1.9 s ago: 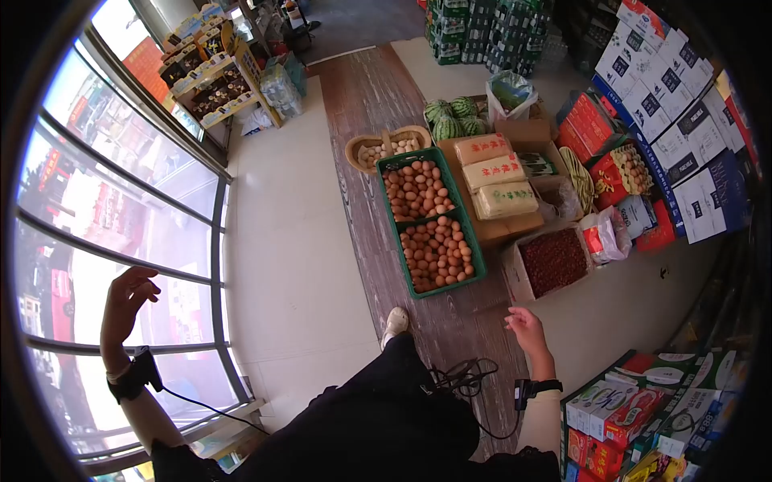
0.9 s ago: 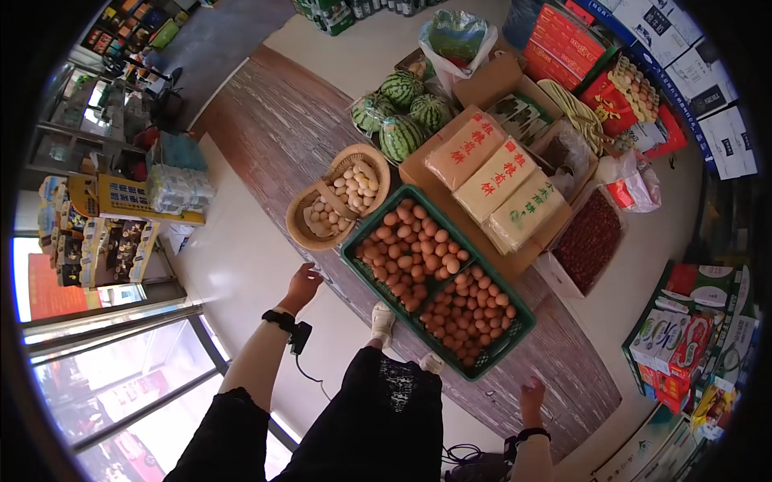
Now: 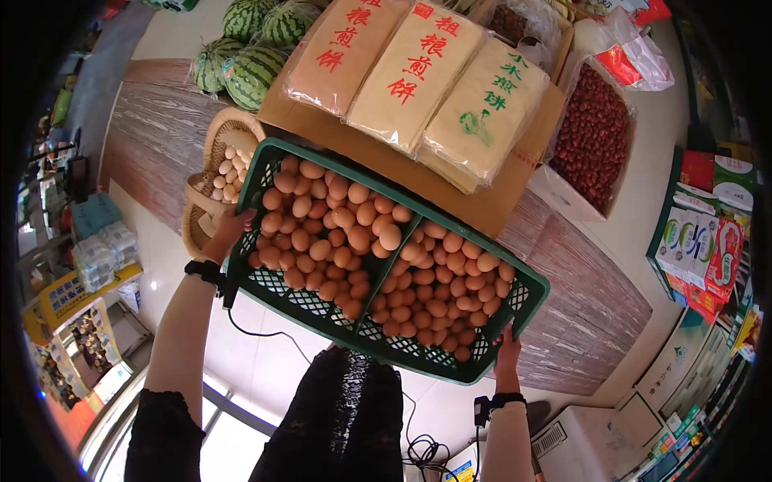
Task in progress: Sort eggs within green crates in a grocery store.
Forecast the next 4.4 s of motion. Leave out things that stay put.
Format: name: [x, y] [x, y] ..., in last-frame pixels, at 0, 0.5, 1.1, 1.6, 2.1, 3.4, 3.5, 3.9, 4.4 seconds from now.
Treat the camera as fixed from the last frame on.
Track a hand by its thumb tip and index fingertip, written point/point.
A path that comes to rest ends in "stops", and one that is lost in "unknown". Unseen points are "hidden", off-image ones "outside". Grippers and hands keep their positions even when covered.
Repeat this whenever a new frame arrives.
green plastic crate of brown eggs: [388, 268] [379, 295] [351, 366] [345, 342] [351, 326] stops
left hand: [253, 206]/[253, 210] [226, 249]/[224, 256] [234, 343]/[234, 341] [255, 316]/[254, 315] [260, 295]/[259, 295] [283, 450]/[282, 445] [282, 469]/[279, 463] outside outside
right hand: [509, 320]/[501, 325] [513, 342]/[508, 352] [458, 403]/[454, 408] [432, 376]/[429, 382] [436, 360]/[432, 364] outside outside [463, 480]/[468, 472] outside

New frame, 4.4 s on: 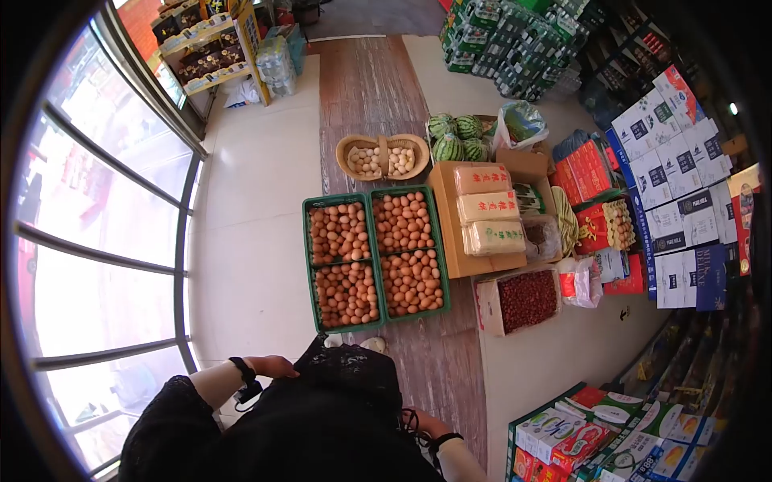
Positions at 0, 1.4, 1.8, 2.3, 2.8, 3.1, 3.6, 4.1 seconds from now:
left hand: [298, 370]/[291, 373] [315, 390]/[317, 395] [340, 377]/[337, 378] [352, 389]/[341, 389] [358, 401]/[341, 402] [368, 396]/[349, 396] [366, 416]/[353, 416] [363, 423]/[355, 426]
right hand: [397, 413]/[396, 416] [446, 404]/[450, 404] [450, 423]/[455, 423] [447, 431]/[451, 431] [461, 404]/[461, 402] [466, 391]/[468, 388] [465, 376]/[465, 371] [465, 388]/[467, 381]

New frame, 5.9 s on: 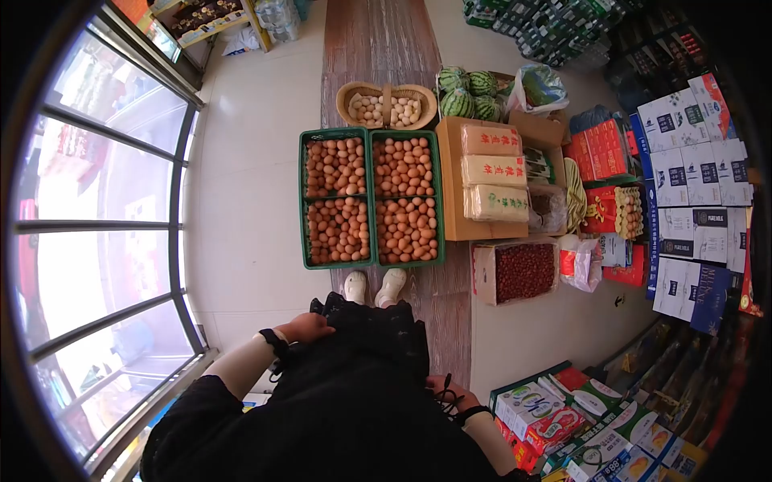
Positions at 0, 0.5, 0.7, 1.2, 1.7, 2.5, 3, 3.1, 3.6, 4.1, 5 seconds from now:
brown egg: hidden hidden hidden hidden hidden [345, 238] [390, 221] [392, 225] [389, 227] hidden hidden
left hand: [334, 325]/[322, 327] [288, 338]/[287, 344] [259, 330]/[262, 335] [307, 266]/[300, 265] [309, 258]/[303, 250] [309, 259]/[304, 255] [308, 250]/[305, 255] stops
right hand: [425, 383]/[429, 382] [431, 314]/[434, 314] [427, 272]/[429, 272] [364, 241]/[361, 230] [359, 234]/[357, 226] [348, 238]/[346, 234] [382, 223]/[389, 217] [385, 227]/[392, 220] [389, 220]/[394, 219] [335, 231]/[336, 223] [323, 241]/[321, 230]

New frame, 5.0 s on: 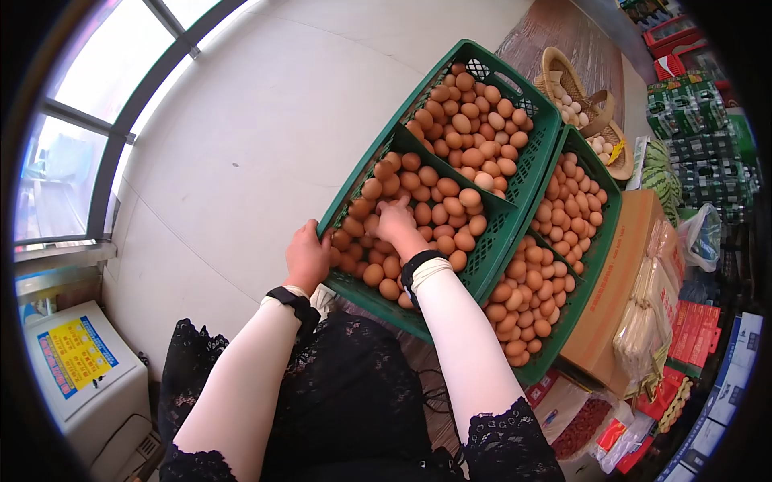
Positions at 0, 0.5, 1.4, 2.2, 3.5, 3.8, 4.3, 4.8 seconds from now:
brown egg: [374, 224] [417, 228] [526, 256] stops
brown egg: hidden hidden hidden [444, 234] [567, 232] [553, 230] [548, 211] hidden
right hand: [371, 230]/[380, 208] [410, 242]/[431, 213] [537, 246]/[536, 235] [444, 258]/[436, 239] [559, 232]/[571, 227] [544, 227]/[559, 228] [548, 208]/[561, 206] [459, 189]/[482, 195]

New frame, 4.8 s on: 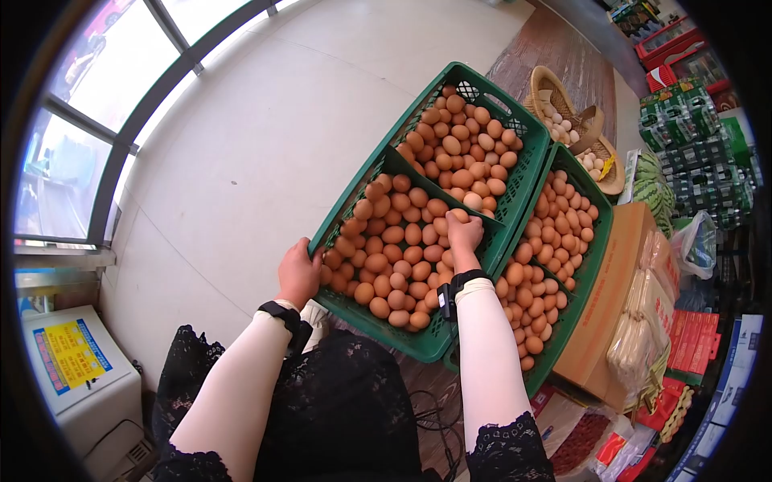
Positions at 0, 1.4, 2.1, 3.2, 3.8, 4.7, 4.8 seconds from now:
brown egg: [457, 217] [434, 264] [536, 281] hidden hidden hidden hidden
brown egg: hidden hidden hidden [449, 256] [443, 278] [540, 276] hidden
right hand: [448, 209]/[471, 215] [436, 247]/[438, 243] [537, 273]/[541, 264] [444, 261]/[450, 244] [446, 286]/[445, 272] [533, 264]/[543, 260] [532, 265]/[546, 257]

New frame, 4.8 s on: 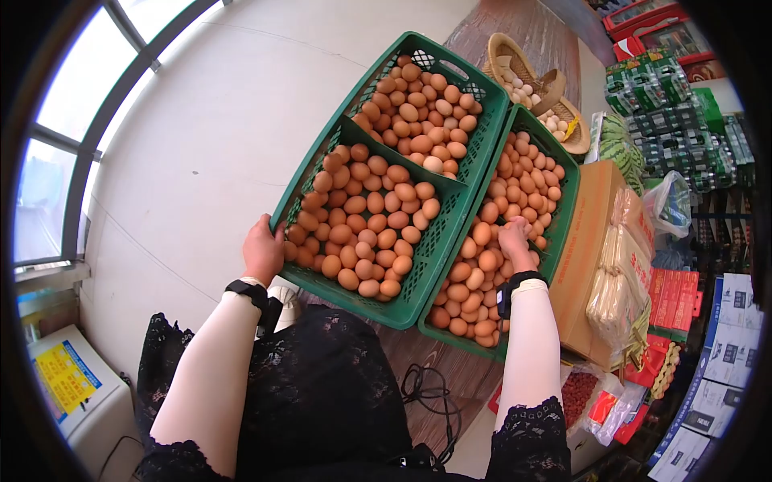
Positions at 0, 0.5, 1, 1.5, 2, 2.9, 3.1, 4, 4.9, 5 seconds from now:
brown egg: hidden hidden [358, 234] [335, 229] [496, 293] hidden hidden hidden hidden hidden
right hand: [499, 225]/[513, 216] [361, 241]/[375, 218] [348, 221]/[346, 223] [340, 239]/[342, 221] [494, 290]/[502, 285] [484, 230]/[493, 220] [403, 253]/[400, 236] [355, 238]/[358, 231] [347, 262]/[353, 242] [347, 262]/[351, 241]

